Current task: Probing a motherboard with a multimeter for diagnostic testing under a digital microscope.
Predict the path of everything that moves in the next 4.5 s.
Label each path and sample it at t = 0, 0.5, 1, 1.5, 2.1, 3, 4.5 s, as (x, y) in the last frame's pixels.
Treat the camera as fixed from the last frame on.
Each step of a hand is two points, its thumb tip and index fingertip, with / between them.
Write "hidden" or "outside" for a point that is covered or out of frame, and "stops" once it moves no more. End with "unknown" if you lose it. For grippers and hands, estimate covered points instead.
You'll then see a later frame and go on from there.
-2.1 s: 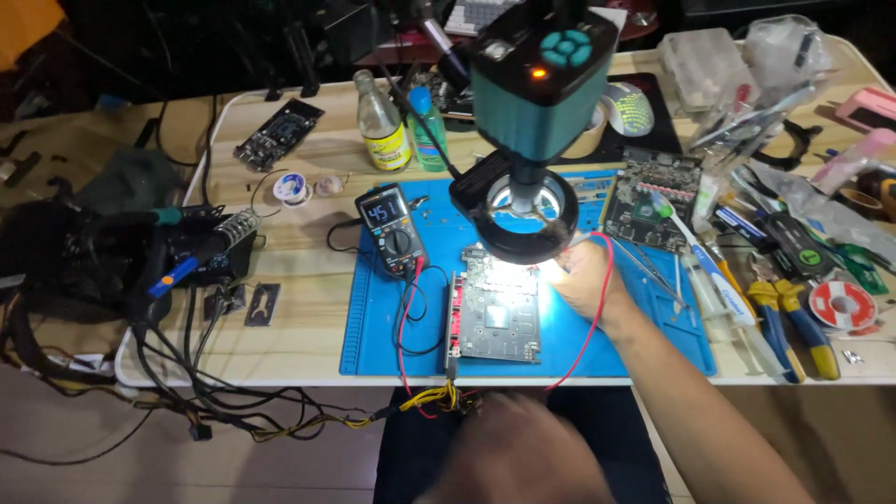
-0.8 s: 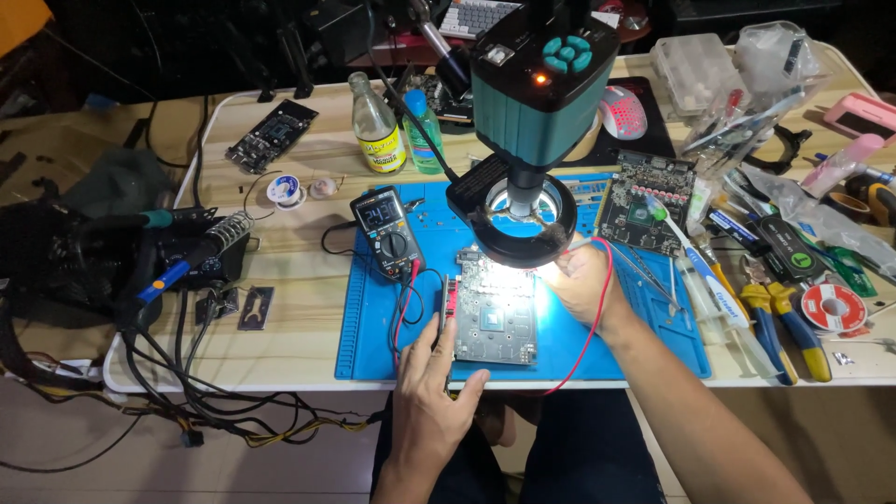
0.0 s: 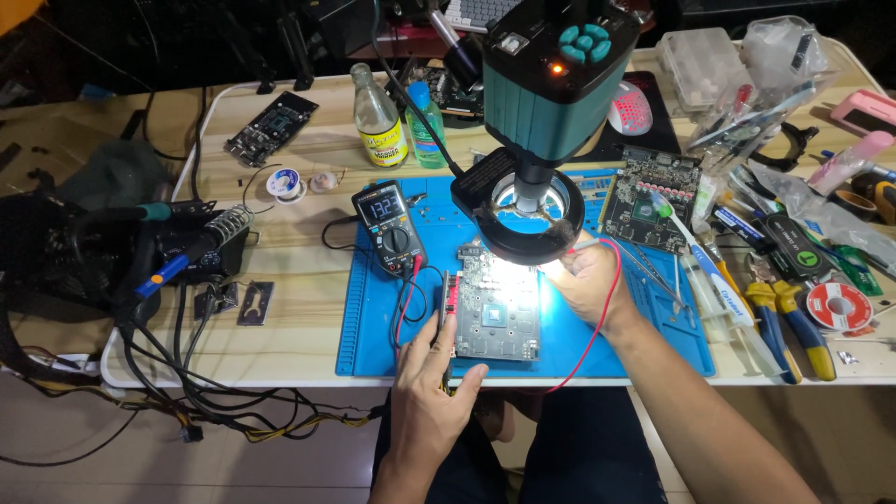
right hand: (533, 261)/(533, 231) (535, 258)/(524, 238) (535, 257)/(525, 237) (536, 257)/(523, 240) (529, 263)/(522, 252) stops

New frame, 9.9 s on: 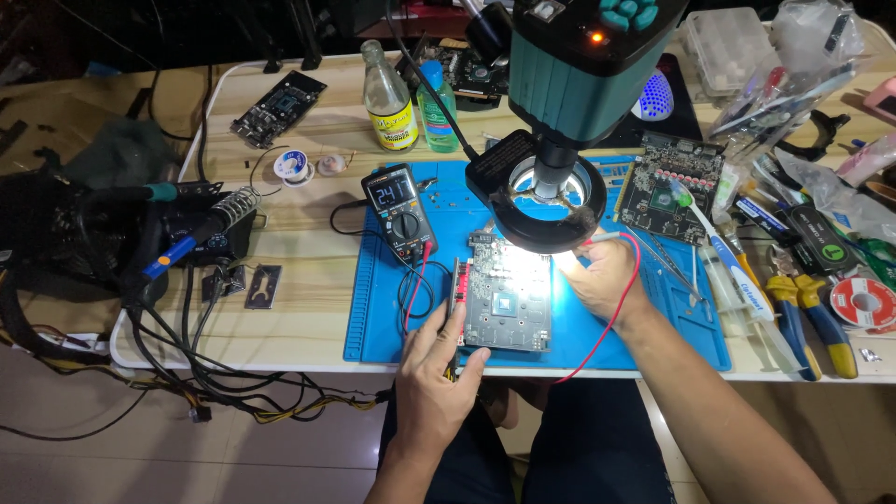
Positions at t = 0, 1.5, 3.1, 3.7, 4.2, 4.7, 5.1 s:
left hand: (484, 352)/(462, 306) (482, 353)/(456, 311) (498, 372)/(466, 305) unknown
right hand: (553, 245)/(545, 246) (550, 254)/(548, 255) (554, 262)/(538, 256) (551, 265)/(554, 253) (548, 252)/(552, 244) (547, 255)/(551, 246) (541, 250)/(547, 238)

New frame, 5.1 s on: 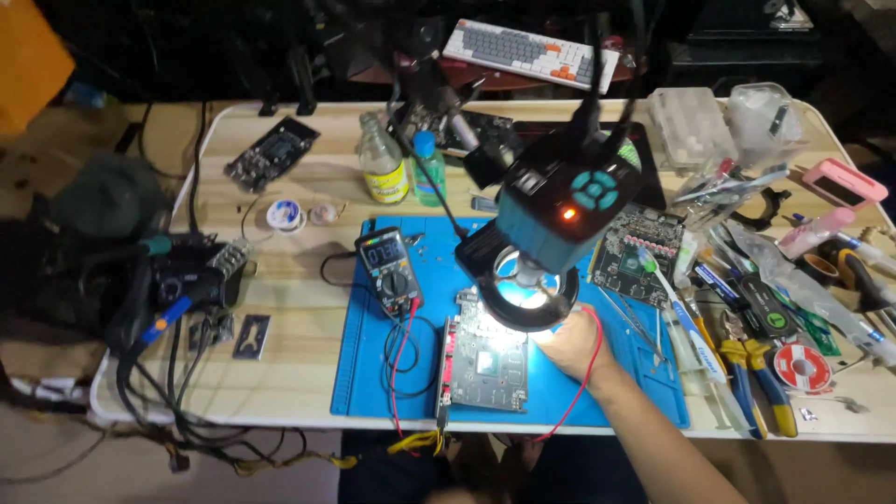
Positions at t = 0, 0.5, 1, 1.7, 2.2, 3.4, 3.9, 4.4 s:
left hand: outside (485, 461)/(484, 439) (456, 436)/(449, 396) (444, 423)/(449, 403) (446, 422)/(451, 409) stops
right hand: (517, 310)/(522, 299) (524, 318)/(522, 303) stops

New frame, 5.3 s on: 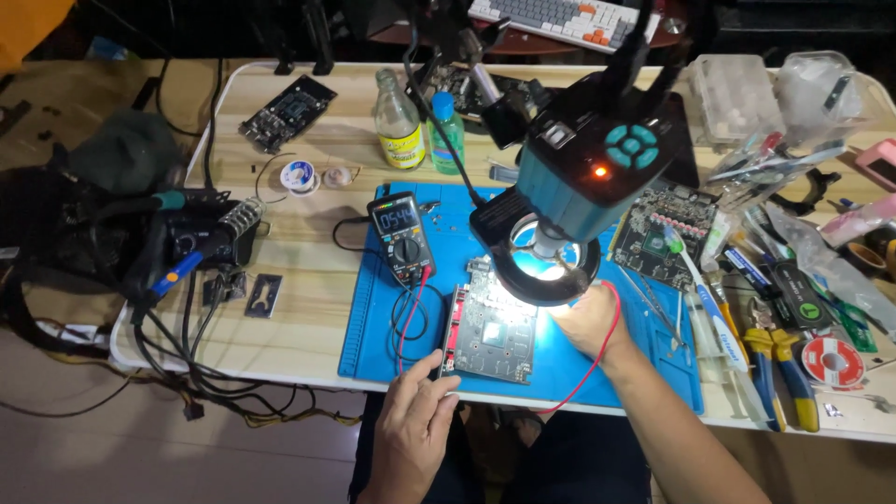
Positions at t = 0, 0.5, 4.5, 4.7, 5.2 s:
red multimeter probe: (595, 284) (597, 284) (587, 281) (597, 272) (572, 300)
left hand: (452, 394)/(457, 380) (452, 395)/(457, 385) (494, 464)/(508, 434) (463, 376)/(462, 357) (461, 353)/(453, 328)
right hand: (550, 297)/(549, 294) (555, 298)/(563, 309) (572, 279)/(568, 276) (591, 272)/(579, 256) (597, 295)/(611, 306)

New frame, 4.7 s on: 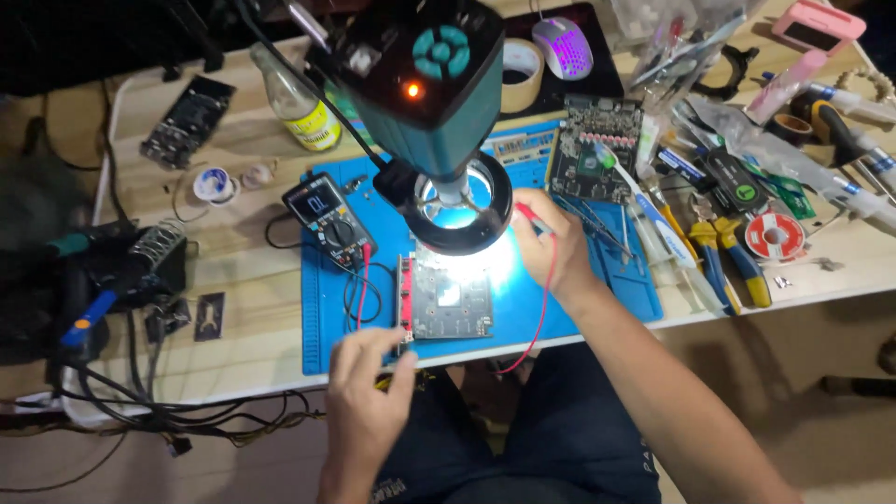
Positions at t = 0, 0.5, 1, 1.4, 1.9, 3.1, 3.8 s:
red multimeter probe: (529, 216) (513, 249) (519, 238) stops
left hand: (413, 354)/(407, 335) (408, 332)/(398, 308) (413, 333)/(398, 308) (399, 339)/(386, 316) (397, 332)/(391, 332) (406, 327)/(406, 317) (404, 328)/(405, 317)
right hand: (522, 216)/(507, 203) (537, 238)/(550, 246) (549, 132)/(537, 132) (496, 169)/(494, 168) (507, 171)/(494, 169) (444, 191)/(437, 191) (450, 188)/(454, 191)

